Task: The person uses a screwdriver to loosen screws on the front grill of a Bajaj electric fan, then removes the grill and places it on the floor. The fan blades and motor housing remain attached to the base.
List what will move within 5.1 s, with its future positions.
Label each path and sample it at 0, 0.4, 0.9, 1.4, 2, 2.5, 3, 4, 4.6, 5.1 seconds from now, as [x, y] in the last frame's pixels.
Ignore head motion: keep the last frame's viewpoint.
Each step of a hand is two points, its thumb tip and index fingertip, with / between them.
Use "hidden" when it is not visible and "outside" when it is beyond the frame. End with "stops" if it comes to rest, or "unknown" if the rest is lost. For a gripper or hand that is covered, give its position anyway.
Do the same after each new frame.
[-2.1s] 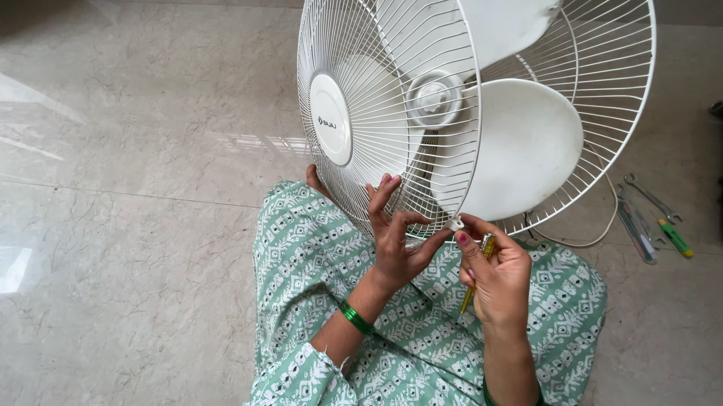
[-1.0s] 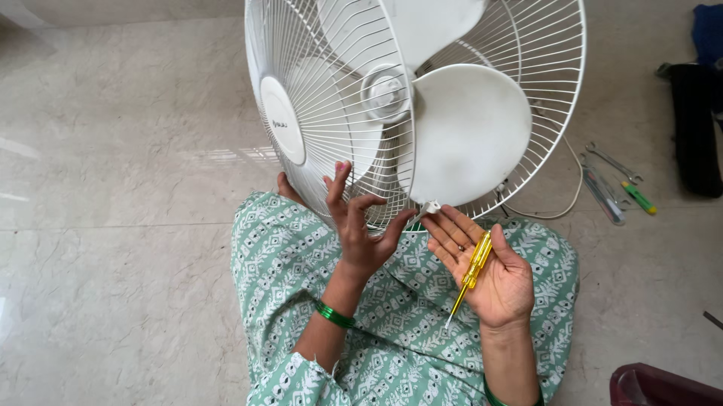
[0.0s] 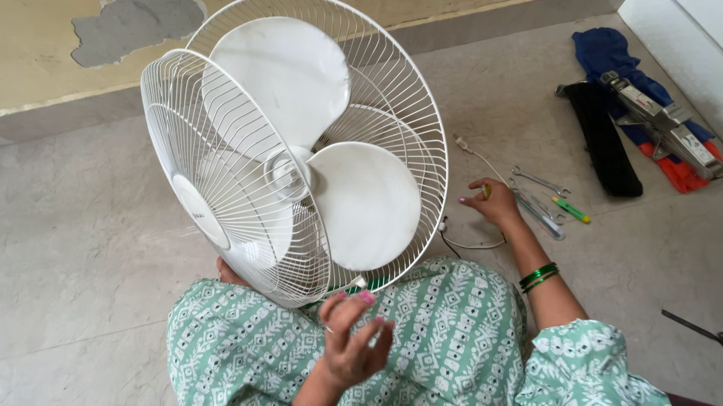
yellow screwdriver: [486, 191] [447, 197] [456, 190] [467, 206] [497, 227] [511, 213] [471, 249] [346, 334] [352, 329] [359, 322]
white plastic rim ring: [390, 116] [390, 116] [391, 98] [397, 113] [422, 106] [423, 116] [366, 106] hidden hidden hidden
small dark screw: hidden hidden hidden hidden hidden [479, 215] [450, 261] hidden hidden outside
left hand: [390, 321]/[383, 317] [441, 342]/[449, 329] [455, 335]/[458, 319] [469, 229]/[457, 211] [468, 218]/[469, 218] [468, 220]/[466, 220] [427, 233]/[459, 232] [133, 390]/[134, 380] [138, 402]/[137, 394] [217, 384]/[207, 375]
right hand: [461, 204]/[472, 191] [439, 209]/[439, 190] [439, 197]/[451, 188] [447, 213]/[457, 203] [478, 223]/[474, 221] [489, 208]/[490, 206] [452, 254]/[444, 244] [321, 323]/[318, 323] [329, 321]/[325, 321] [335, 309]/[333, 309]

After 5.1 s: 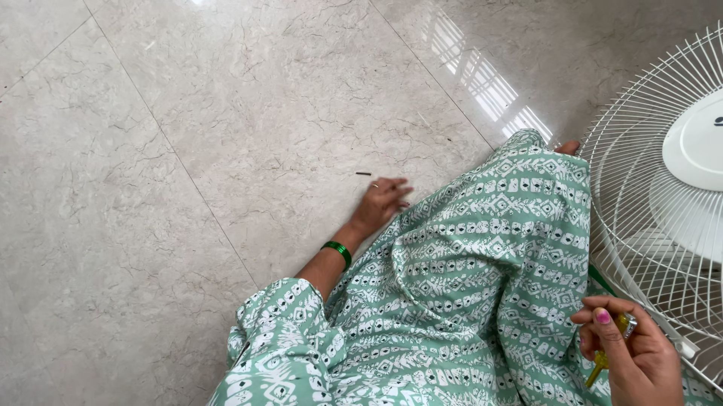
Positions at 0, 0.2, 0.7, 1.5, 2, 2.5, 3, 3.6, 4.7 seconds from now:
yellow screwdriver: [608, 347] [609, 350] [615, 356] [622, 359] [629, 373] outside outside hidden outside
left hand: [408, 205]/[412, 193] [405, 208]/[413, 206] [360, 174]/[362, 172] [364, 182]/[353, 178] [360, 167]/[358, 167] [344, 144]/[348, 143] [580, 178]/[601, 168] [601, 165]/[608, 155] [608, 182]/[617, 143]
right hand: [604, 312]/[590, 304] [606, 313]/[593, 304] [611, 320]/[599, 312] [622, 324]/[607, 317] [630, 338]/[616, 326] outside outside outside outside

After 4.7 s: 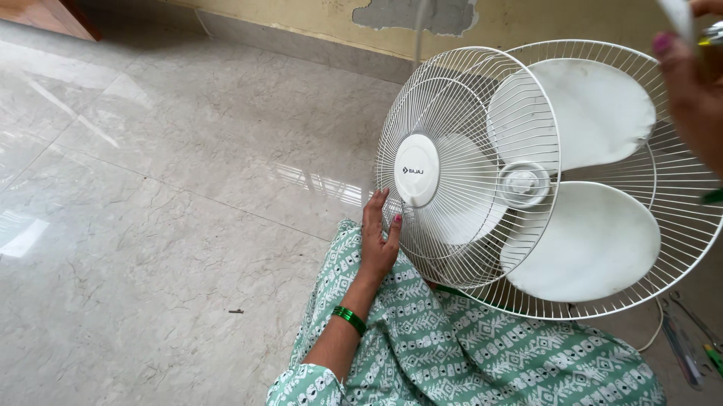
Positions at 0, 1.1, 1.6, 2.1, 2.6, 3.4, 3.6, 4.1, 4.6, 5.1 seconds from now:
yellow screwdriver: [712, 36] hidden [551, 255] [452, 193] [426, 245] [387, 324] [399, 316] [497, 253] [465, 259] [458, 258]
white front fan grill: [458, 169] [458, 169] [448, 150] [387, 138] [335, 151] [297, 254] [265, 264] [97, 237] [182, 170] [238, 137]
white plastic rim ring: [423, 23] [229, 150] [176, 188] [157, 191] [94, 218] [133, 217] stops
left hand: [398, 216]/[386, 190] [312, 220]/[310, 198] [242, 249]/[234, 238] [208, 235]/[200, 223] [141, 280]/[131, 283] [205, 279]/[216, 261] [183, 311]/[177, 288] [116, 302]/[113, 298] [201, 213]/[176, 220] [271, 197]/[249, 201]
right hand: [682, 67]/[694, 52] [374, 294]/[382, 269] [515, 240]/[542, 223] [416, 190]/[421, 185] [418, 193]/[414, 187] [381, 306]/[345, 307] [392, 306]/[355, 304] [508, 239]/[473, 250] [490, 244]/[454, 255] [479, 239]/[441, 253]

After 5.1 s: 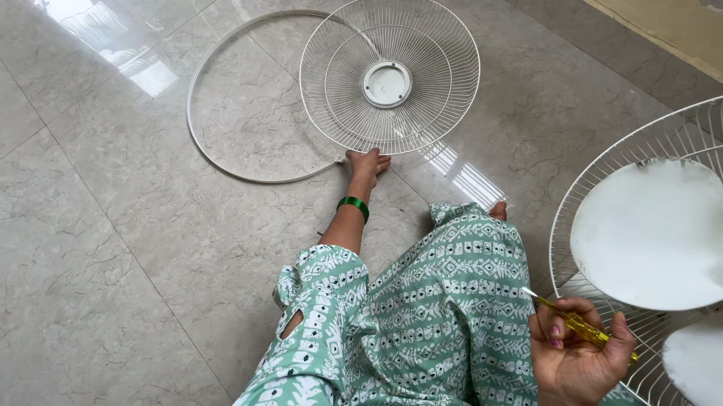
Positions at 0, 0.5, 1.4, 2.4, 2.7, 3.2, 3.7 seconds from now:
yellow screwdriver: [582, 327] [578, 335] outside outside outside outside outside
white front fan grill: [387, 80] [421, 119] [583, 285] stops
white fan body with blades and rear grill: [661, 259] [661, 259] [661, 259] outside outside outside outside
left hand: [376, 153]/[352, 148] [395, 184]/[380, 177] [327, 275]/[296, 247] [585, 328]/[625, 293] [558, 299]/[593, 263] outside/[662, 390] outside
right hand: [624, 321]/[563, 311] [615, 325]/[557, 319] outside outside outside outside outside

